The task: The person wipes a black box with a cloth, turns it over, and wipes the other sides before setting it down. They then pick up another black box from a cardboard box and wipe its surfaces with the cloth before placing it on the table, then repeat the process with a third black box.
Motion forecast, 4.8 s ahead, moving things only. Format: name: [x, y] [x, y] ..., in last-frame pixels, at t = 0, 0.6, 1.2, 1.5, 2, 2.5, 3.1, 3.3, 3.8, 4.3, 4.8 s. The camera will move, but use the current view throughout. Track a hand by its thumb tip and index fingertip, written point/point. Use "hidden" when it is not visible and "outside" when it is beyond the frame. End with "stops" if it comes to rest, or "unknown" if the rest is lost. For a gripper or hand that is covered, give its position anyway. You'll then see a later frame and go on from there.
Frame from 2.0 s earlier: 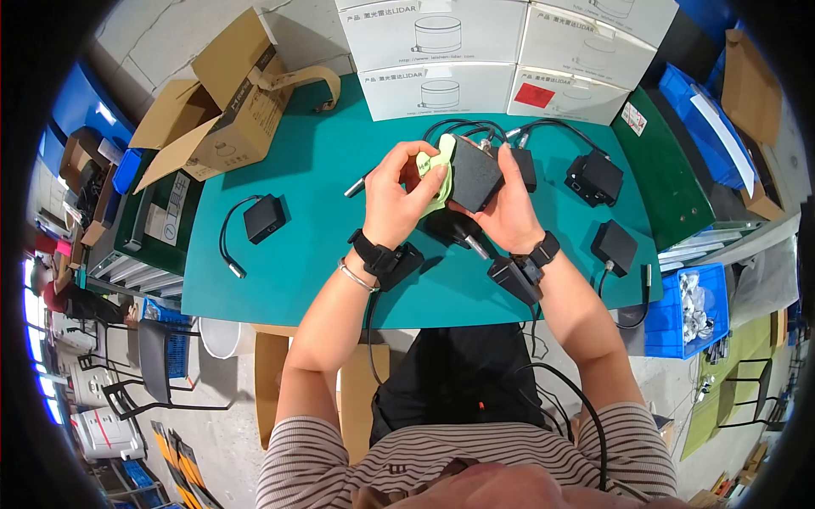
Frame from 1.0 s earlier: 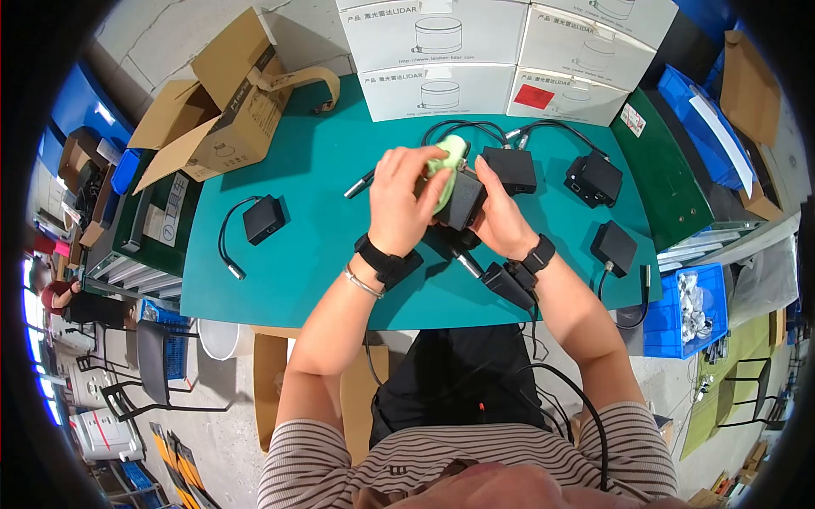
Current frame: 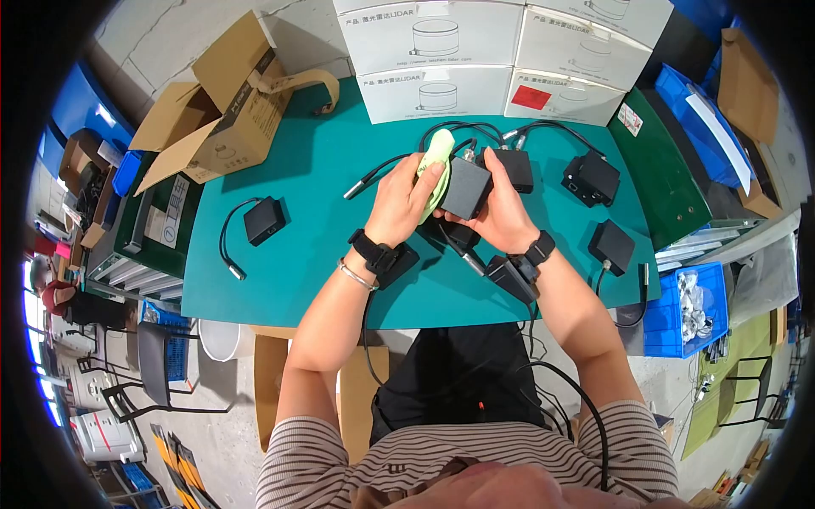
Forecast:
black box with cable: [466, 188] [461, 182] [451, 179] [448, 178] [450, 177] [448, 177] [451, 171] [459, 164] [465, 161] [476, 156] [474, 154]
light green cloth: [436, 165] [425, 175] [416, 186] [414, 189] [422, 196] [421, 194] [424, 199] [427, 201] [433, 204] [445, 198] [451, 194]
left hand: [441, 166]/[431, 168] [428, 157]/[438, 167] [415, 151]/[437, 148] [413, 151]/[434, 151] [415, 156]/[430, 147] [410, 153]/[412, 147] [415, 156]/[426, 168] [421, 161]/[433, 170] [423, 160]/[436, 169] [430, 162]/[440, 171] [442, 168]/[444, 174]
right hand: [491, 149]/[443, 167] [501, 146]/[444, 170] [481, 152]/[438, 177] [481, 154]/[436, 176] [481, 152]/[445, 177] [480, 152]/[444, 172] [486, 152]/[447, 170] [495, 147]/[450, 169] [498, 145]/[452, 162] [506, 144]/[460, 151] [510, 141]/[461, 149]

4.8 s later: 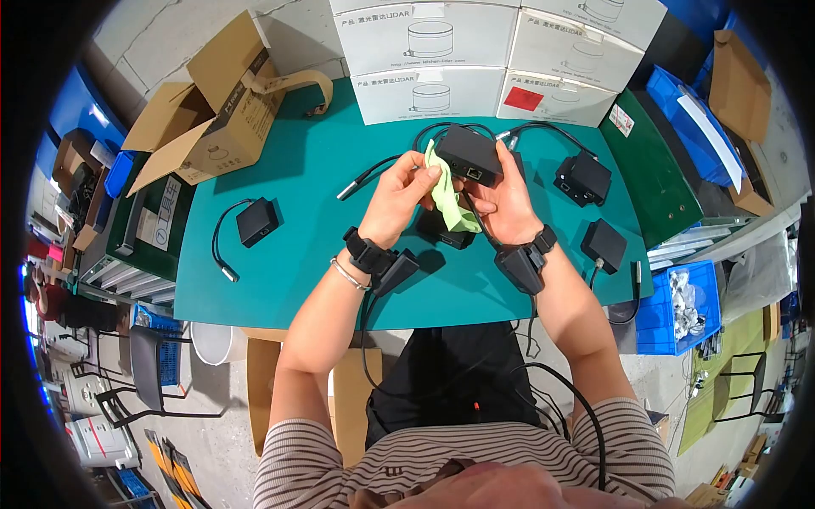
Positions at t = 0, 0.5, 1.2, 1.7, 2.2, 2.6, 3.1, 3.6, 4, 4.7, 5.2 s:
black box with cable: [469, 154] [465, 155] [462, 153] [462, 153] [459, 155] [459, 155] [460, 155] [455, 156] [452, 159] [464, 161] [452, 153]
light green cloth: [446, 193] [445, 193] [441, 192] [440, 192] [440, 190] [432, 183] [439, 186] [416, 167] [412, 163] [438, 165] [465, 177]
left hand: [437, 167]/[438, 173] [436, 167]/[439, 172] [430, 164]/[434, 172] [427, 162]/[433, 169] [429, 162]/[430, 172] [414, 153]/[420, 163] [434, 163]/[435, 168] [413, 154]/[401, 156] [408, 160]/[396, 157] [436, 177]/[430, 164] [448, 190]/[446, 177]
right hand: [504, 141]/[456, 149] [502, 141]/[454, 151] [498, 141]/[453, 154] [499, 141]/[452, 155] [497, 143]/[451, 158] [495, 143]/[448, 159] [495, 143]/[449, 156] [492, 146]/[445, 171] stops

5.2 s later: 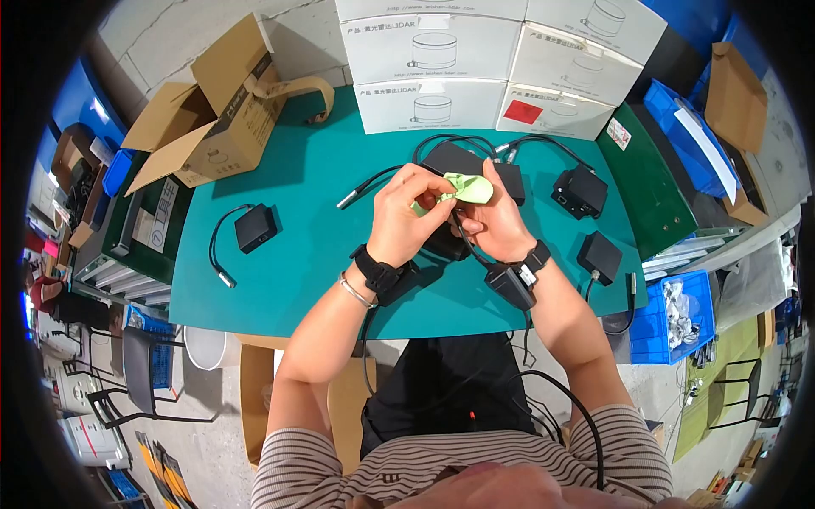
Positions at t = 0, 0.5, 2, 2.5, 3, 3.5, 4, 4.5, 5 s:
black box with cable: [453, 165] [454, 165] [440, 210] [439, 216] [438, 218] [438, 219] [430, 218] [437, 218] [427, 219]
light green cloth: [466, 190] [463, 187] [450, 177] [455, 182] [430, 178] [454, 181] [420, 172] [437, 180] [420, 174]
left hand: [449, 202]/[448, 189] [449, 200]/[445, 190] [439, 191]/[433, 185] [439, 187]/[439, 181] [415, 171]/[419, 154] [441, 184]/[445, 159] [405, 161]/[412, 152] [425, 174]/[432, 156] [407, 161]/[411, 152]
right hand: [489, 161]/[444, 182] [490, 160]/[446, 182] [455, 185]/[448, 237] [452, 189]/[450, 243] [441, 201]/[450, 249] [440, 202]/[444, 247] [434, 208]/[442, 247] [432, 211]/[439, 243] [428, 216]/[432, 240]

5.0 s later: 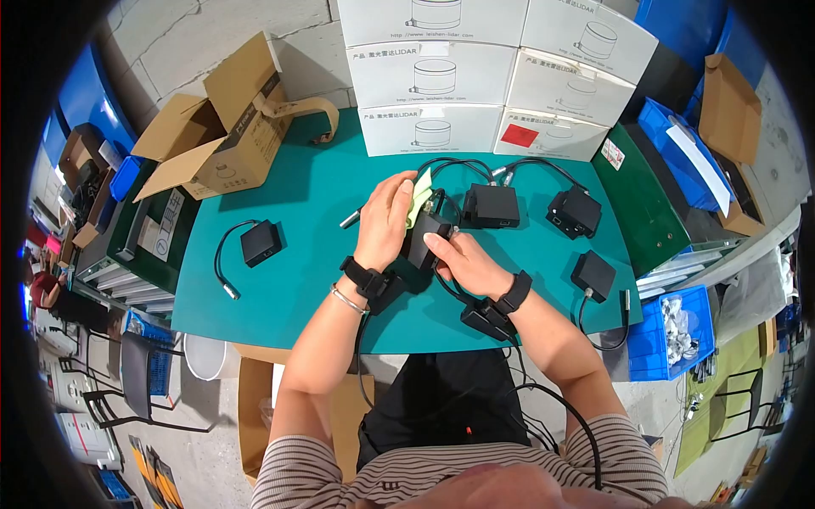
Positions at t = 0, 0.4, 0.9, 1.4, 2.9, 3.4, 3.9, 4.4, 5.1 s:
light green cloth: [419, 196] [413, 194] [420, 208] [420, 208] [403, 204] [365, 225] stops
open brown cardboard box: [223, 134] [223, 134] [223, 134] [223, 134] [223, 134] [223, 134] [231, 128] [228, 130] [215, 158]
left hand: [407, 184]/[411, 175] [398, 181]/[413, 183] [412, 195]/[433, 195] [409, 203]/[428, 187] [396, 189]/[407, 190] [320, 169]/[311, 160] [222, 114]/[197, 119] [221, 114]/[222, 112] [178, 165]/[185, 158]
right hand: [426, 236]/[430, 259] [425, 239]/[425, 258] [418, 247]/[421, 254] [417, 253]/[420, 252] [438, 217]/[436, 261] [438, 218]/[438, 257] [436, 218]/[442, 257] [438, 223]/[440, 262] [443, 218]/[443, 266]

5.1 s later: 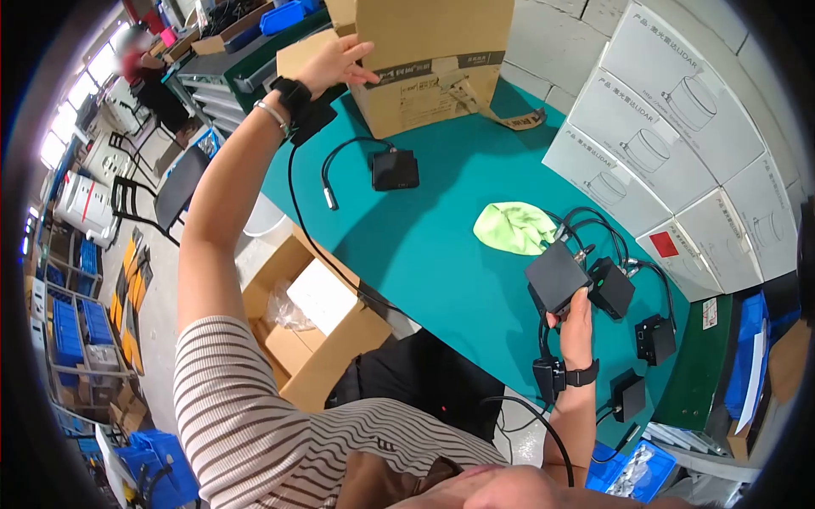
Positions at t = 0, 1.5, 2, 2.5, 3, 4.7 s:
strip of brown packing tape: [507, 120] [517, 118] [493, 58] [475, 39] [493, 115] hidden
left hand: [370, 44]/[378, 41] [510, 116]/[499, 99] [499, 31]/[506, 28] outside [467, 69]/[467, 58] outside
right hand: [585, 283]/[552, 315] [577, 284]/[551, 310] [572, 284]/[551, 312] [574, 284]/[548, 307] [568, 286]/[548, 303] [566, 286]/[547, 299]

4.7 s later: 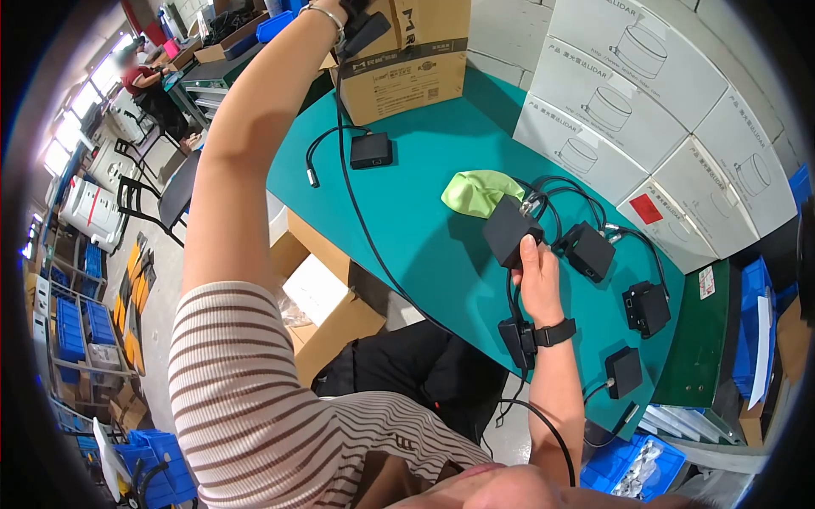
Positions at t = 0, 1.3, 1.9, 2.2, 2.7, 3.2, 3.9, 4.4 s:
black box with cable: [511, 230] [542, 221] [539, 209] [543, 215] stops
left hand: outside [531, 180]/[547, 205] [527, 175]/[547, 204] [532, 181]/[547, 213] stops
right hand: [528, 234]/[514, 255] [576, 226]/[535, 227] [574, 204]/[531, 216] [574, 213]/[532, 216] stops

